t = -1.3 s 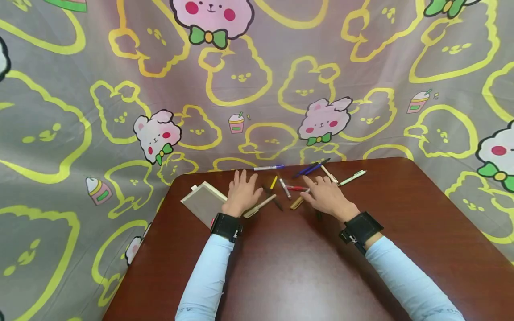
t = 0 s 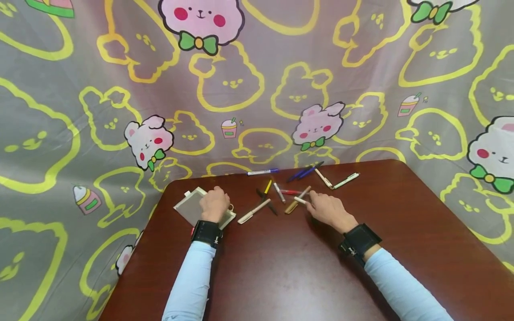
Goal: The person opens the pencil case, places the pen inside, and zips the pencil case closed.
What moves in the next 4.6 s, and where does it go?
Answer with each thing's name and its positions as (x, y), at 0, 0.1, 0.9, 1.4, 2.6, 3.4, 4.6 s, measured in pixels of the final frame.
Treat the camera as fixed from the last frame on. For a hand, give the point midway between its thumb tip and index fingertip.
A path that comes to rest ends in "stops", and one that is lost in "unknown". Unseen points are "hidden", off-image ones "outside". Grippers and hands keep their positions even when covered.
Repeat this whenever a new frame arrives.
beige mesh pencil case: (198, 209) (197, 208) (196, 209) (196, 210) (216, 201) (219, 204) (224, 205)
cream white pen: (304, 202) (305, 202) (307, 204) (308, 205) (307, 204) (303, 206) (257, 199)
left hand: (222, 195) (221, 198) (222, 205) (220, 211) (221, 216) (223, 217) (229, 218)
right hand: (310, 203) (310, 204) (313, 211) (314, 215) (314, 208) (302, 206) (257, 201)

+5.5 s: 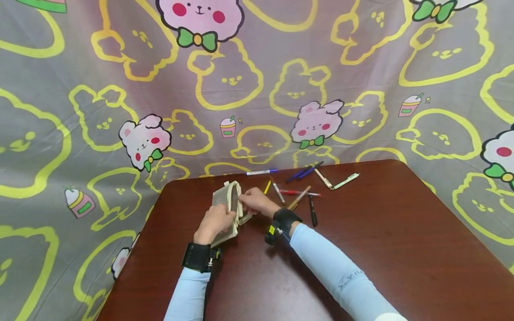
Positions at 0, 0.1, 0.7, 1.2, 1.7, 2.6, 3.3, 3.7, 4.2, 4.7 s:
tan brown pen: (299, 198) (299, 198) (299, 198) (299, 198) (299, 198) (292, 204) (292, 206) (293, 205) (292, 203) (281, 203)
right hand: (240, 203) (240, 203) (239, 204) (247, 202) (255, 199) (287, 198) (293, 201) (293, 201) (292, 198) (279, 195)

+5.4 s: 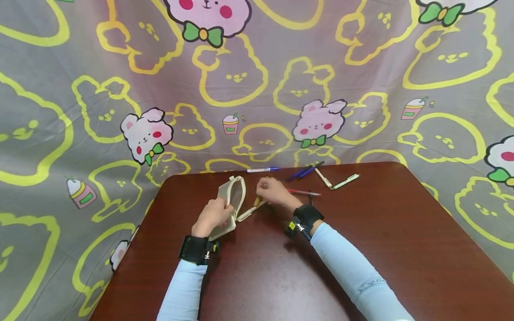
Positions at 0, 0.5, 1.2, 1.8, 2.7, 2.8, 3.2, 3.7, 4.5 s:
tan brown pen: (259, 198) (243, 198) (236, 207) hidden hidden hidden hidden hidden hidden
red pen: (301, 193) (301, 193) (301, 193) (301, 193) (301, 193) (301, 193) (292, 192) (283, 192) (286, 192)
right hand: (258, 192) (244, 193) (234, 200) (239, 197) (268, 192) (271, 191) (281, 189) (291, 191) (294, 192)

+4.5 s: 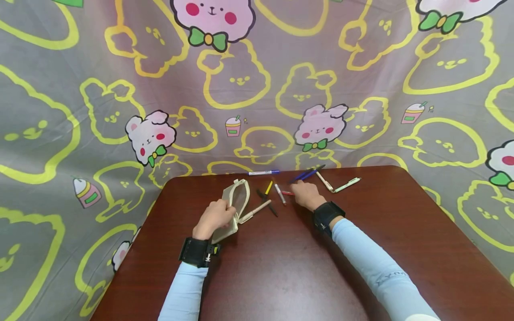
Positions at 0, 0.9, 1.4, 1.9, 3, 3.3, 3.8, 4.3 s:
red pen: (290, 193) (292, 197) (285, 197) (269, 196) (252, 197) (242, 201) hidden hidden
right hand: (295, 194) (292, 194) (283, 192) (269, 192) (247, 196) (244, 196) (249, 196) (270, 194)

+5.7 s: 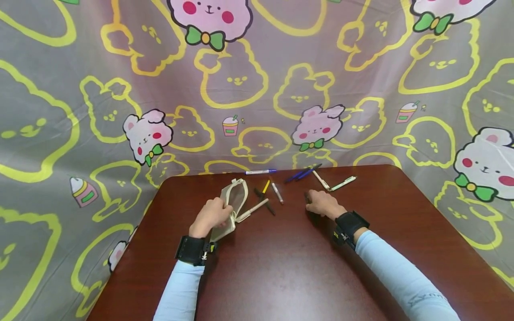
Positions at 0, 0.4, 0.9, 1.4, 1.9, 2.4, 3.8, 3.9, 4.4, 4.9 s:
black pen: (308, 200) (309, 200) (306, 201) (298, 203) (286, 202) (268, 199) (244, 201) (243, 202) hidden hidden
right hand: (308, 205) (309, 204) (306, 202) (298, 198) (286, 195) (268, 195) (244, 196) (243, 196) (241, 197) (248, 194)

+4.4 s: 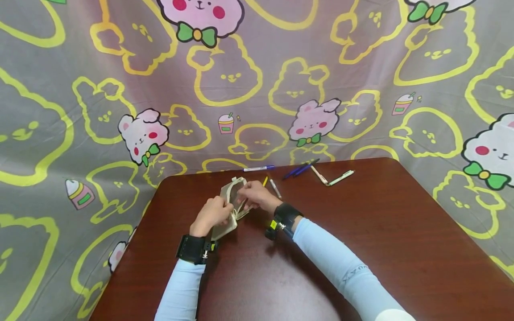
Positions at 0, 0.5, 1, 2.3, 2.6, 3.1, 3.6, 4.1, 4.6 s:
pale green pen: (341, 177) (341, 177) (341, 177) (341, 177) (341, 177) (341, 177) (341, 177) (323, 181) (322, 181)
right hand: (238, 194) (245, 192) (259, 188) (305, 175) (315, 172) (328, 174) (333, 176) (335, 178) (335, 181)

